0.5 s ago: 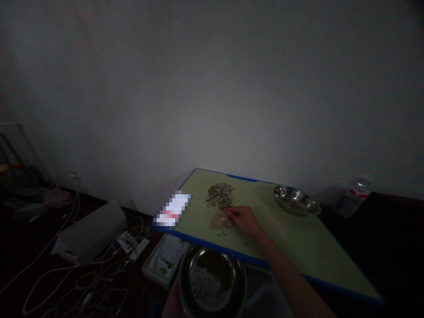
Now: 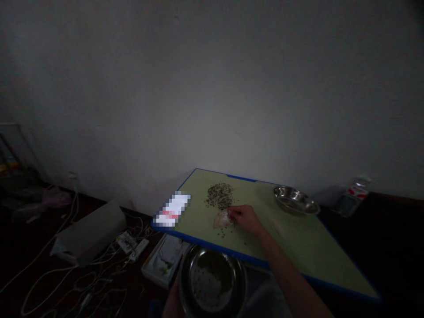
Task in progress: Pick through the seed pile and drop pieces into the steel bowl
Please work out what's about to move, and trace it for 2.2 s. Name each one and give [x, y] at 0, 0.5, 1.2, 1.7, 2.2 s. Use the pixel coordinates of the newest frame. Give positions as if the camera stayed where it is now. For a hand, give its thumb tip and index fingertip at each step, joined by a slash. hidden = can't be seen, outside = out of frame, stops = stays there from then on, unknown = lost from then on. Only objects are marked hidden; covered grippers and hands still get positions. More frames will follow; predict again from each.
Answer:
clear pinkish plastic scraper: [223, 219] [241, 221] [237, 231] [224, 237] [224, 236]
left hand: [184, 262]/[208, 251] [184, 266]/[206, 262] [186, 280]/[202, 263] [188, 269]/[213, 261] unknown
right hand: [229, 212]/[227, 219] [251, 219]/[246, 222] [247, 230]/[243, 233] [233, 232]/[227, 233] [235, 229]/[230, 230]

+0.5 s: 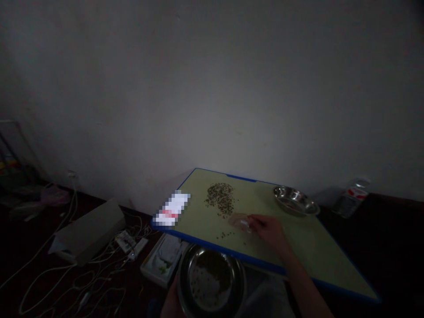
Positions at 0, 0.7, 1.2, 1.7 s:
clear pinkish plastic scraper: [240, 222] [237, 232] [224, 237] [224, 236]
left hand: [184, 266]/[206, 262] [185, 280]/[201, 263] [187, 269]/[212, 262] unknown
right hand: [251, 220]/[246, 222] [246, 230]/[243, 233] [233, 232]/[227, 233] [235, 229]/[230, 230]

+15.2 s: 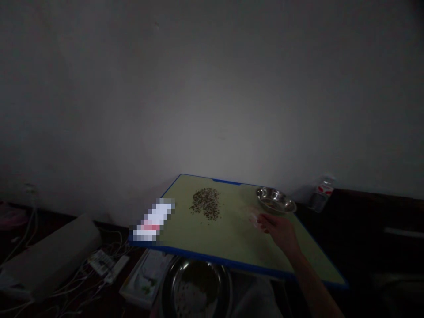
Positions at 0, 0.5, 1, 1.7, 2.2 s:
clear pinkish plastic scraper: [255, 218] [215, 207] [210, 213] [204, 222] [202, 244]
right hand: [260, 217]/[255, 217] [223, 201]/[220, 205] [217, 210]/[215, 214] [212, 217]/[210, 223] [209, 237]/[210, 247]

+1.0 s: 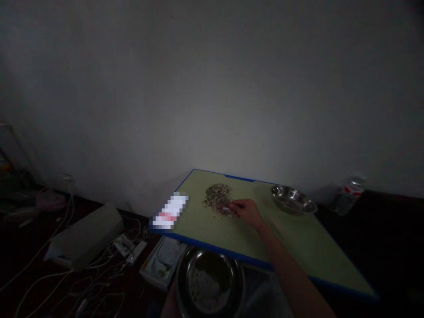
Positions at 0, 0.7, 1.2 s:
clear pinkish plastic scraper: [223, 208] [217, 215] [216, 236]
left hand: [195, 284]/[194, 263] [180, 268]/[203, 257] [185, 268]/[211, 267]
right hand: [231, 205]/[228, 209] [225, 211]/[223, 217] [223, 230]/[223, 240]

